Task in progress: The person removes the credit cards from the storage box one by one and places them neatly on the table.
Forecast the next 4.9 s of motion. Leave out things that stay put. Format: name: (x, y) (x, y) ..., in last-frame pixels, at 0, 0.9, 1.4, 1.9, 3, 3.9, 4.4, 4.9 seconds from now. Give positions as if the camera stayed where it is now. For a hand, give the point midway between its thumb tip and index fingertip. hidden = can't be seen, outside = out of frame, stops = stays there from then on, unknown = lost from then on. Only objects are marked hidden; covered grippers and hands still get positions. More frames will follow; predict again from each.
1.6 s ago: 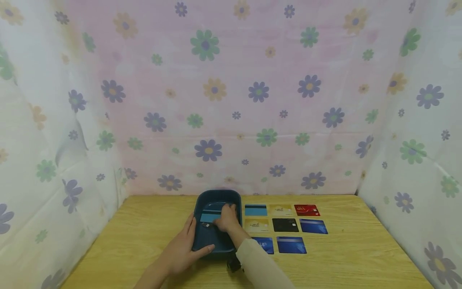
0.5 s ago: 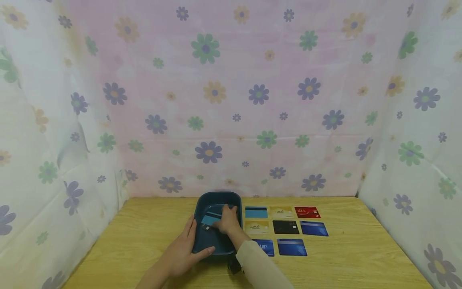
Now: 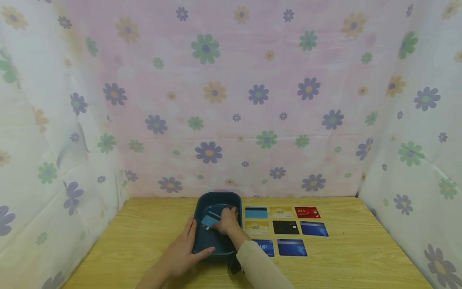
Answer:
light blue card with black stripe: (212, 221) (212, 217) (212, 216) (212, 215) (213, 210) (217, 210) (224, 212) (236, 215)
right hand: (213, 220) (217, 212) (215, 210) (213, 209) (214, 206) (220, 204) (227, 206) (238, 209)

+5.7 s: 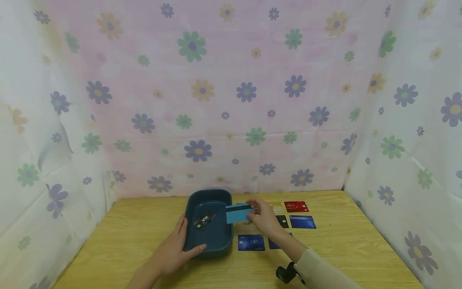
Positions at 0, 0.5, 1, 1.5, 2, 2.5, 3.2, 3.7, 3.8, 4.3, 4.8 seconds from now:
light blue card with black stripe: (240, 213) (251, 216) (267, 218) (286, 226) (305, 233) (309, 238) stops
right hand: (241, 209) (253, 210) (269, 213) (289, 220) (307, 227) (310, 233) stops

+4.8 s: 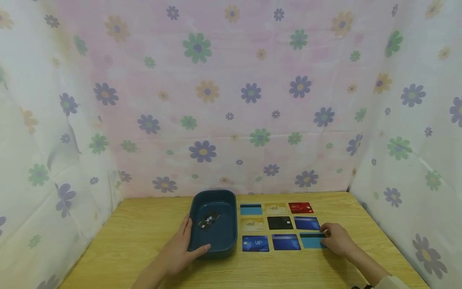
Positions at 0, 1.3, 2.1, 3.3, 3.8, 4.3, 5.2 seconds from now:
right hand: (316, 236) (274, 221) (247, 222) (220, 223) (206, 223) (202, 219) (205, 217)

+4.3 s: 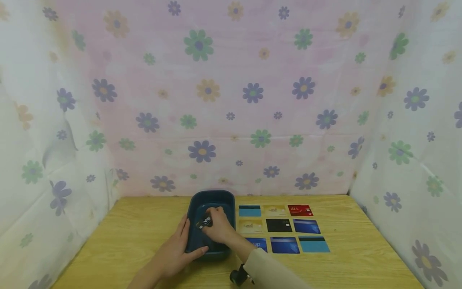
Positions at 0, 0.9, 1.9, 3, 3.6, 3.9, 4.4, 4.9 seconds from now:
black VIP card: (206, 222) (207, 221) (207, 222) (207, 225) (220, 221) (227, 220) (238, 218) hidden
right hand: (200, 220) (204, 218) (204, 216) (204, 217) (219, 213) (227, 213) (238, 215) unknown

